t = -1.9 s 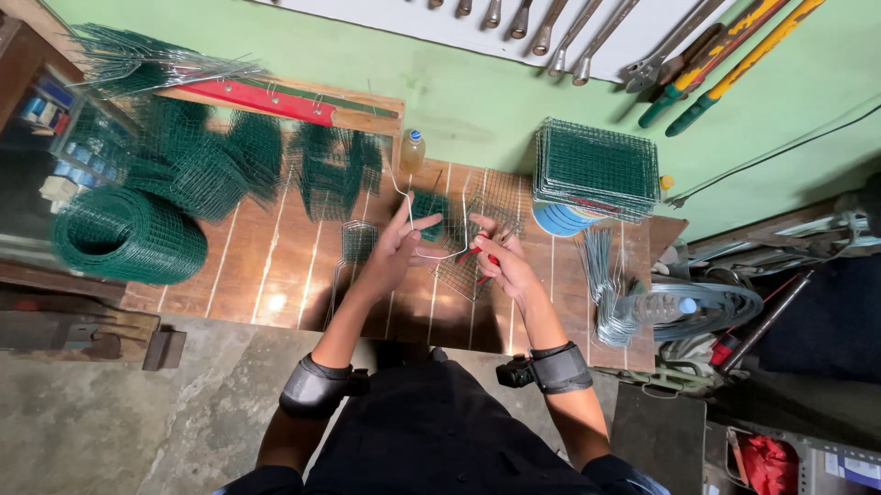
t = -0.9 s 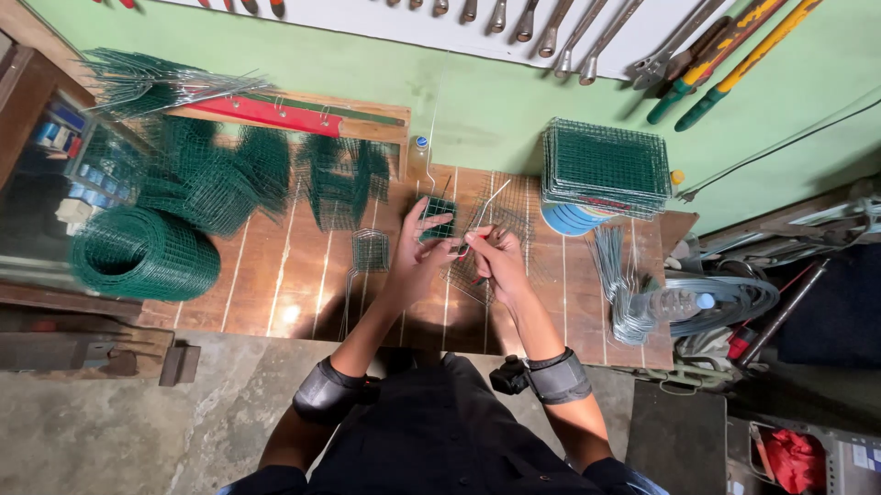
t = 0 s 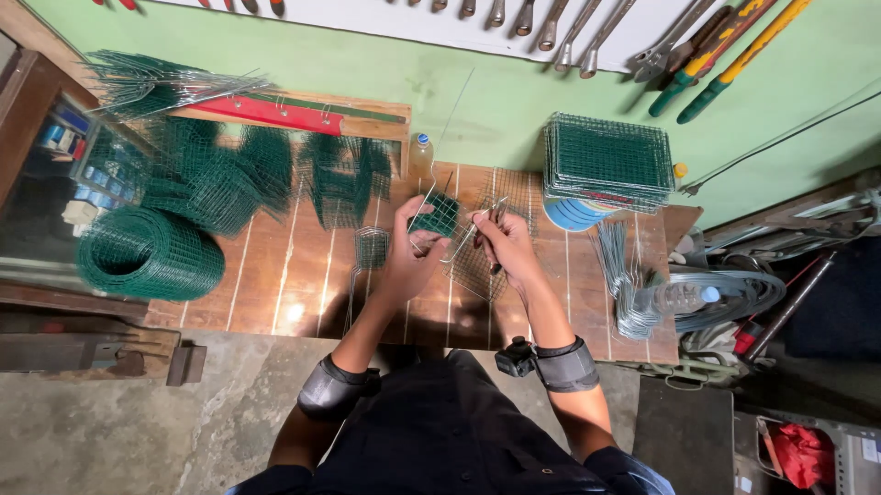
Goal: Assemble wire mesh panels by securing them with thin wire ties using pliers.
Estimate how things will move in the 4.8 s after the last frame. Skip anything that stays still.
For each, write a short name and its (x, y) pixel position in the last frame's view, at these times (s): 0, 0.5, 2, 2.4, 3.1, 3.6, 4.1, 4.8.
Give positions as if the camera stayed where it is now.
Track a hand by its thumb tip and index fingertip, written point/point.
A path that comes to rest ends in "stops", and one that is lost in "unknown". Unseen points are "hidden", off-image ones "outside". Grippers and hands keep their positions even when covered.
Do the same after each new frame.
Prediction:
left hand: (445, 243)/(421, 198) (445, 240)/(415, 194) (446, 251)/(413, 194) (435, 234)/(408, 193) (448, 258)/(416, 194) (447, 265)/(424, 197) (444, 269)/(421, 196) (449, 254)/(438, 207)
right hand: (479, 219)/(469, 220) (478, 217)/(476, 229) (468, 219)/(472, 239) (469, 221)/(473, 240) (489, 211)/(480, 228) (478, 221)/(480, 238) (480, 222)/(479, 234) (476, 223)/(476, 229)

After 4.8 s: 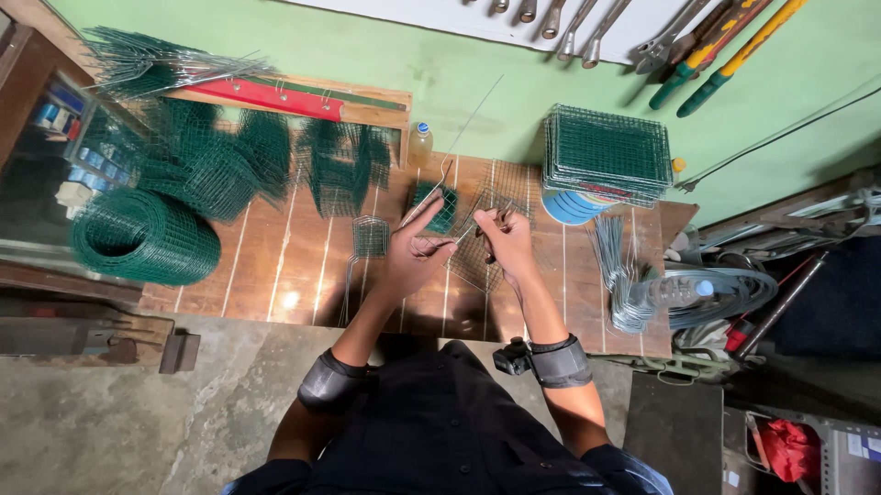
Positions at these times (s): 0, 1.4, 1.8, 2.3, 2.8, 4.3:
bent wire frame with small mesh panel: (445, 221) (496, 219) (507, 217) (514, 219) stops
red-handled pliers: (496, 231) (541, 236) (550, 236) (553, 232) (560, 237) (558, 238)
left hand: (451, 246)/(441, 197) (504, 243)/(484, 195) (515, 243)/(495, 195) (522, 247)/(504, 197) (523, 241)/(508, 197) (525, 247)/(512, 202)
right hand: (478, 215)/(477, 221) (531, 219)/(526, 223) (546, 219)/(538, 226) (546, 222)/(546, 219) (547, 219)/(545, 221) (549, 225)/(557, 229)

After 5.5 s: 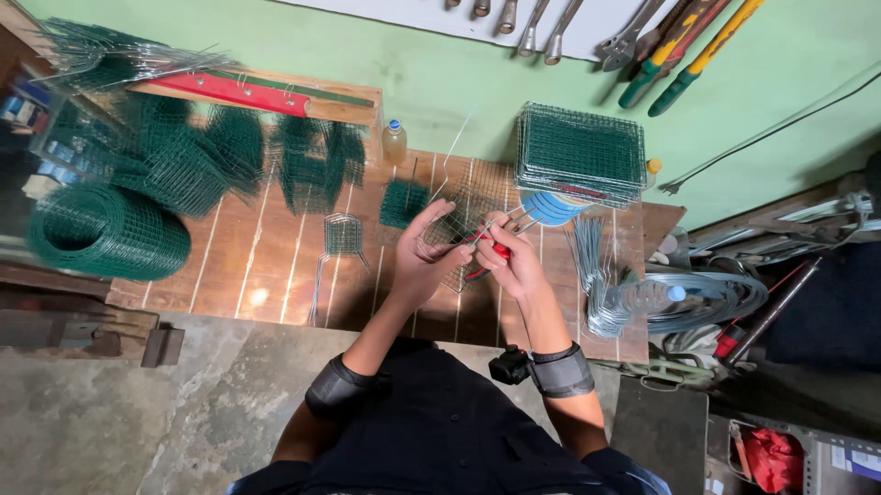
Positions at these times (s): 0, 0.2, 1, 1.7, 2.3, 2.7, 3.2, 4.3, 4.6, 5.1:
bent wire frame with small mesh panel: (457, 223) (452, 221) (453, 223) (448, 222) (433, 215) (409, 208) (394, 208) (393, 218) (395, 223) (400, 230)
red-handled pliers: (493, 249) (491, 248) (486, 243) (483, 245) (467, 235) (452, 235) (435, 219) (442, 210) (447, 211) (451, 212)
left hand: (463, 250)/(442, 202) (459, 248)/(436, 200) (460, 250)/(441, 206) (457, 250)/(434, 202) (438, 243)/(417, 191) (415, 236)/(393, 186) (402, 235)/(382, 181) (393, 252)/(380, 192) (391, 260)/(388, 198) (387, 266)/(394, 206)
right hand: (495, 226)/(494, 226) (490, 224)/(492, 227) (486, 224)/(488, 232) (486, 223)/(488, 225) (469, 216)/(470, 215) (463, 212)/(447, 209) (437, 218)/(437, 208) (425, 229)/(425, 215) (426, 238)/(432, 226) (425, 257)/(435, 229)

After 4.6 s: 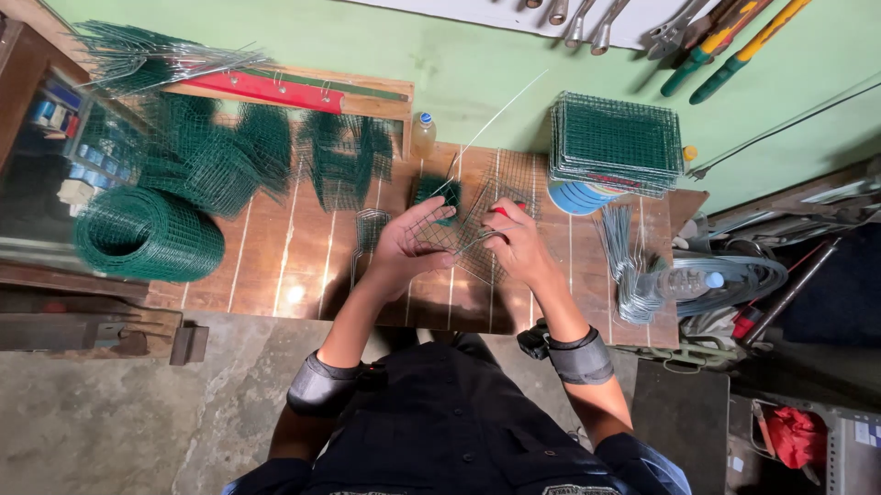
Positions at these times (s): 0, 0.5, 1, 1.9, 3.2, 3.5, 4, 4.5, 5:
bent wire frame with small mesh panel: (450, 224) (454, 231) (452, 236) (433, 226) (431, 234) stops
red-handled pliers: (501, 212) (505, 213) (505, 215) (470, 216) (465, 225) (466, 226) (468, 225) (468, 225) (479, 234)
left hand: (448, 262)/(442, 200) (445, 267)/(448, 208) (439, 269)/(451, 216) (436, 232)/(429, 211) (429, 246)/(435, 240) (431, 242)/(433, 235) (431, 242)/(434, 234) (436, 238)/(431, 223) (440, 251)/(424, 210)
right hand: (482, 239)/(485, 227) (480, 258)/(487, 230) (478, 262)/(484, 233) (470, 220)/(470, 217) (467, 228)/(470, 236) (467, 228)/(469, 233) (471, 229)/(468, 240) (470, 229)/(471, 239) (478, 236)/(483, 239)

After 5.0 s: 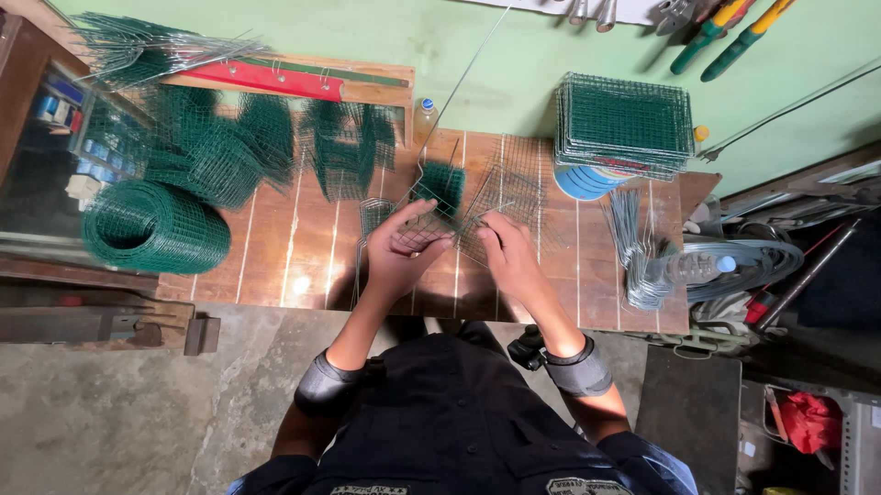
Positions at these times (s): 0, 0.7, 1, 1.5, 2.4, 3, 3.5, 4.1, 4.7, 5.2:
bent wire frame with small mesh panel: (439, 227) (440, 227) (442, 228) (446, 230) (449, 220) (453, 226) (453, 211) stops
red-handled pliers: (482, 227) (482, 228) (482, 232) (488, 234) (496, 221) (495, 207) (501, 221) stops
left hand: (443, 245)/(426, 202) (443, 253)/(427, 196) (441, 256)/(427, 196) (445, 261)/(434, 198) (429, 224)/(422, 200) (439, 242)/(433, 203) (434, 225)/(423, 186) stops
right hand: (481, 229)/(486, 232) (480, 235)/(485, 234) (480, 239)/(483, 240) (481, 239)/(486, 234) (482, 217)/(488, 227) (480, 205)/(495, 218) (480, 221)/(480, 204) (485, 215)/(489, 188) (489, 212)/(491, 204) (499, 212)/(492, 199)

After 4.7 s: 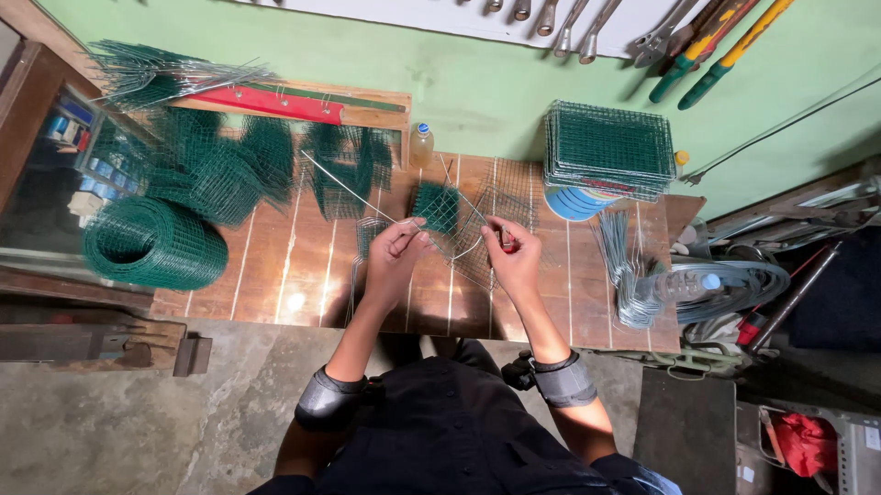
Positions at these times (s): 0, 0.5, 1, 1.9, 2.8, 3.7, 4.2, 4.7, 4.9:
bent wire frame with small mesh panel: (453, 224) (452, 224) (455, 221) (465, 223) (466, 216) stops
red-handled pliers: (502, 237) (500, 236) (505, 235) (517, 226) (498, 252) (503, 248) (508, 246) (495, 255) (494, 255)
left hand: (423, 236)/(424, 226) (427, 241)/(426, 224) (434, 235)/(431, 221) (443, 241)/(445, 223) (438, 236)/(437, 216) stops
right hand: (483, 231)/(485, 222) (492, 231)/(486, 218) (497, 226)/(493, 213) (495, 212)/(493, 211) (469, 251)/(489, 214) (466, 257)/(470, 241) (479, 257)/(476, 240) (472, 244)/(471, 243) (474, 243)/(471, 242)

